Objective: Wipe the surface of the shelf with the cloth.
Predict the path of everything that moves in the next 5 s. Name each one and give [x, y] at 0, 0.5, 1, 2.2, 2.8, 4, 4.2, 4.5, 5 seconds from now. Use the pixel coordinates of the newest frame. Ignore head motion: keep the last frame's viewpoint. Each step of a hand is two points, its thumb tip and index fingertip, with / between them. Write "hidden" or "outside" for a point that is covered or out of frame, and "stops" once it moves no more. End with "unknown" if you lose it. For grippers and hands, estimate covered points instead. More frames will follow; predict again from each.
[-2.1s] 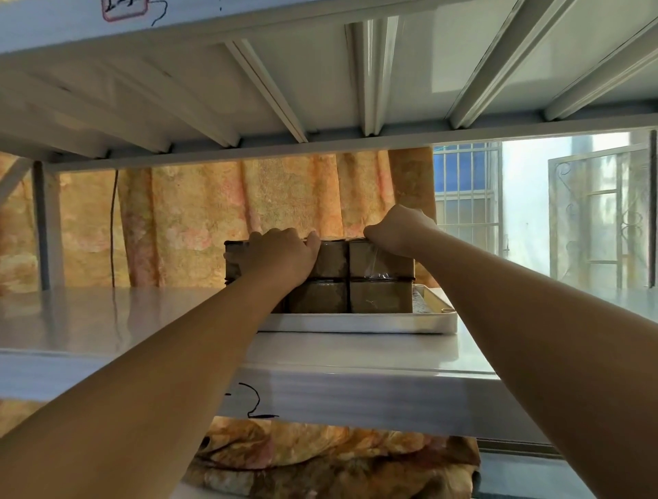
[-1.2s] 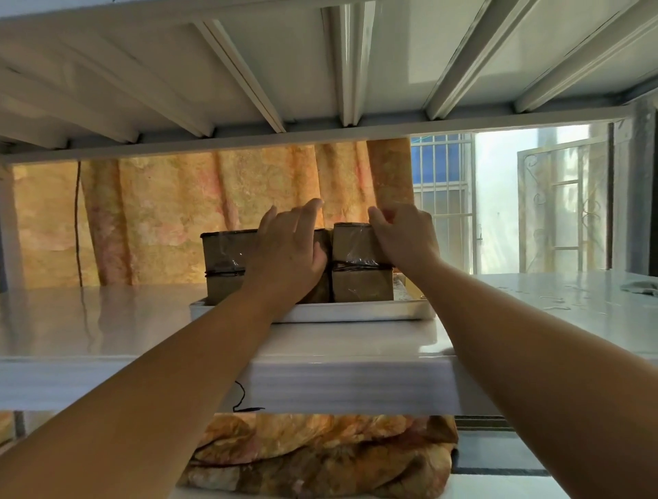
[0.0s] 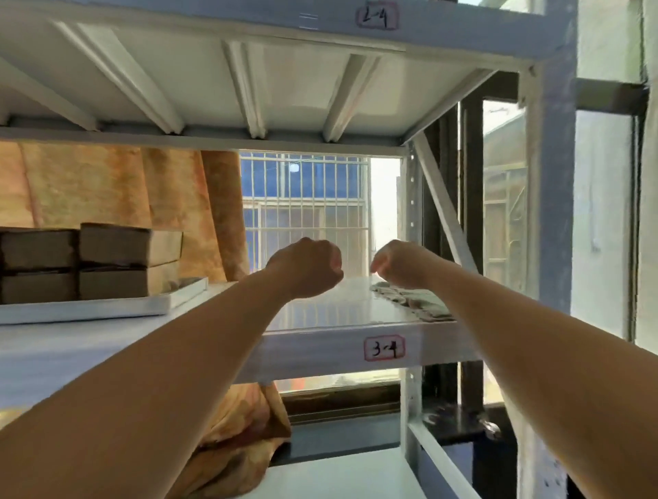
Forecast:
green cleaning cloth: [416, 300] [416, 300] [424, 302] [344, 302] [339, 310] [340, 299] [343, 292] [349, 287] [337, 286]
left hand: [336, 265]/[337, 267] [335, 265]/[344, 266] [329, 265]/[334, 263] [312, 268]/[312, 264] [315, 277]/[317, 278] [325, 257]/[328, 264] [316, 259]/[321, 264] [309, 267]/[315, 270] [304, 266]/[309, 268]
right hand: [382, 266]/[375, 273] [415, 271]/[428, 273] [431, 282]/[432, 278] [335, 287]/[338, 285] [349, 303]/[342, 300] [335, 290]/[333, 286] [331, 284]/[333, 283] [329, 279]/[338, 284] [314, 281]/[318, 281]

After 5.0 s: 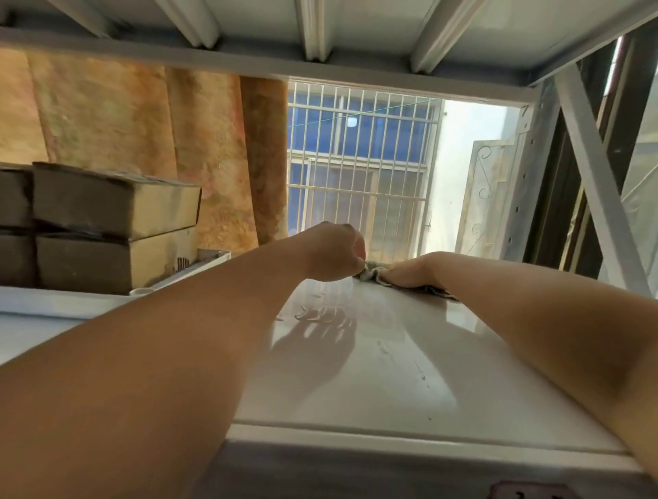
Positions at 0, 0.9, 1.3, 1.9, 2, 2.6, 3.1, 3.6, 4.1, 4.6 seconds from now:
green cleaning cloth: [396, 281] [339, 341] [281, 365] [236, 312] [245, 300] [297, 277] [292, 284] [273, 313] [229, 346] [247, 366]
left hand: [360, 258]/[365, 259] [358, 247]/[359, 245] [295, 255]/[304, 259] [283, 227]/[293, 231] [287, 224]/[293, 230] [293, 231]/[289, 233] [293, 236]/[292, 239] [310, 230]/[307, 225] [296, 282]/[297, 288] [343, 279]/[340, 286]
right hand: [368, 273]/[371, 271] [326, 343]/[328, 314] [258, 370]/[269, 331] [208, 305]/[221, 285] [215, 295]/[231, 279] [242, 258]/[265, 254] [249, 273]/[258, 263] [222, 304]/[242, 287] [200, 334]/[225, 320] [265, 356]/[278, 330]

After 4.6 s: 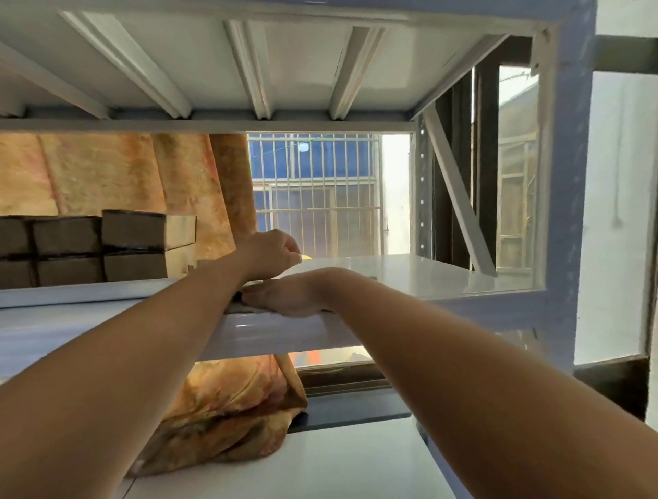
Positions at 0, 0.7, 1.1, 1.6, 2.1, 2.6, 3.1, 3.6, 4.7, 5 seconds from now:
green cleaning cloth: [252, 306] [395, 273] [411, 268] [339, 275] [318, 290] [276, 279] [286, 272] [278, 254] [310, 284] [257, 295]
left hand: [300, 253]/[300, 259] [339, 246]/[337, 253] [339, 247]/[341, 251] [324, 242]/[327, 247] [294, 227]/[292, 230] [276, 232]/[279, 235] [256, 240]/[267, 243] [258, 244]/[264, 248] [273, 221]/[266, 225] [273, 223]/[267, 231]
right hand: [262, 294]/[266, 288] [395, 272]/[389, 268] [412, 268]/[415, 270] [336, 271]/[338, 269] [290, 275]/[287, 276] [257, 271]/[259, 268] [257, 264]/[263, 265] [256, 258]/[264, 263] [308, 282]/[302, 278] [260, 291]/[250, 285]

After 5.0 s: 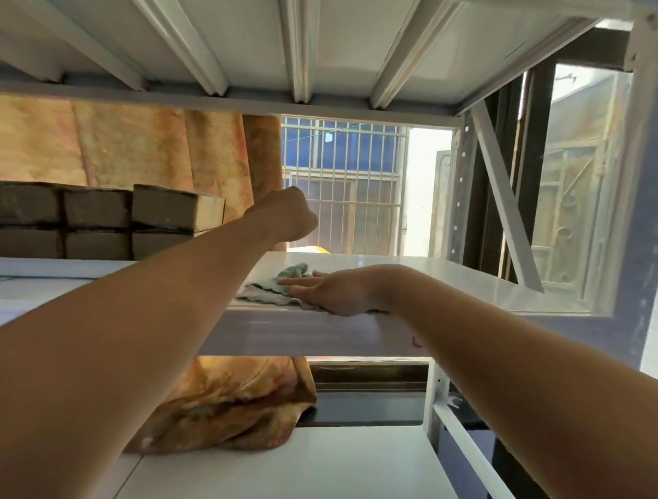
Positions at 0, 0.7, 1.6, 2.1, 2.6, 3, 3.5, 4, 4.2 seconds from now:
green cleaning cloth: [288, 290] [256, 306] [462, 286] [436, 292] [310, 294] [261, 292] [298, 270] [422, 277] [449, 281]
left hand: [308, 214]/[301, 222] [308, 249]/[309, 252] [421, 261]/[420, 262] [418, 253]/[419, 258] [325, 250]/[331, 256] [300, 240]/[307, 240] [287, 258]/[295, 256] [324, 251]/[327, 251] [365, 253]/[367, 255]
right hand: [293, 286]/[280, 278] [237, 285]/[239, 283] [469, 284]/[459, 290] [431, 290]/[420, 283] [302, 290]/[295, 283] [249, 283]/[257, 285] [275, 267]/[288, 270] [400, 267]/[426, 280] [431, 275]/[450, 284]

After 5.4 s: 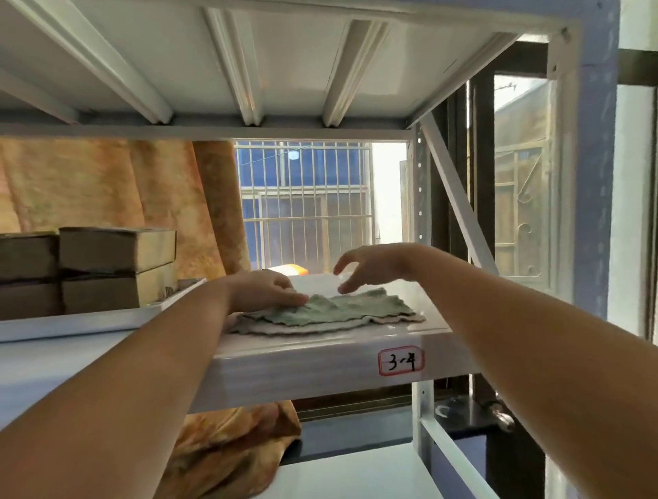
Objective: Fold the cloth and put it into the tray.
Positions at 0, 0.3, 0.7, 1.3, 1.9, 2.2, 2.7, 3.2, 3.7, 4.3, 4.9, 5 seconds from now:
green cleaning cloth: [327, 312] [327, 312] [334, 281] [312, 284] [302, 290] [302, 289] [295, 264] [310, 260] [304, 267] [298, 264] [296, 256] [295, 263]
left hand: [312, 293]/[295, 307] [305, 297]/[279, 297] [287, 287]/[277, 273] [280, 250]/[266, 237] [268, 232]/[265, 239] [274, 250]/[268, 238] [262, 226]/[260, 209] [301, 246]/[298, 241] [290, 258]/[294, 255] [275, 252]/[283, 250] [286, 229]/[287, 237] [285, 253]/[274, 235]
right hand: [336, 289]/[333, 274] [378, 297]/[377, 293] [383, 234]/[379, 224] [304, 238]/[309, 234] [283, 256]/[280, 253] [306, 255]/[302, 254] [308, 253]/[296, 238] [315, 238]/[300, 217] [310, 254]/[306, 242] [317, 250]/[294, 245] [324, 252]/[294, 258] [316, 258]/[293, 260]

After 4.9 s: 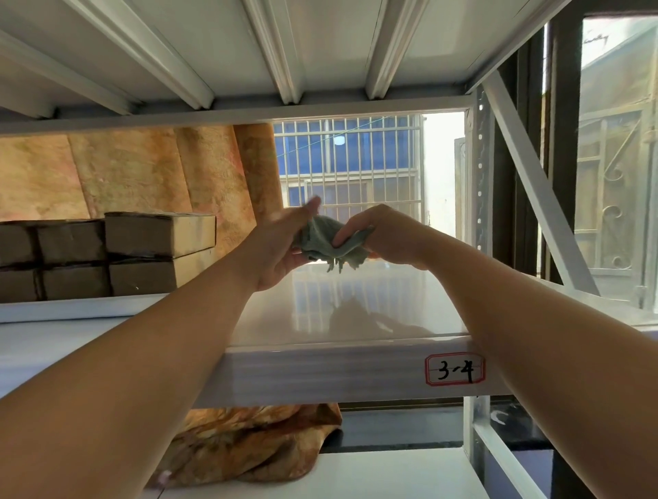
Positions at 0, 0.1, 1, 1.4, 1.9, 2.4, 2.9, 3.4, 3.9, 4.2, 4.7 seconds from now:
green cleaning cloth: [333, 242] [332, 249] [341, 219] [343, 217] [336, 228] [332, 237] [222, 224] [146, 279] [143, 288] [157, 290] [148, 290]
left hand: [321, 212]/[323, 221] [321, 237]/[311, 219] [322, 222]/[329, 211] [312, 222]/[330, 199] [301, 234]/[317, 219] [315, 231]/[312, 219] [192, 215]/[192, 211] [115, 264]/[103, 266] [107, 275]/[113, 273] [134, 281]/[138, 290] [117, 270]/[134, 266]
right hand: [365, 237]/[331, 243] [356, 243]/[330, 245] [358, 219]/[351, 210] [367, 222]/[346, 200] [352, 218]/[348, 221] [349, 236]/[352, 222] [245, 222]/[240, 212] [164, 273]/[177, 275] [159, 288]/[174, 284] [173, 284]/[173, 286] [176, 286]/[167, 294]

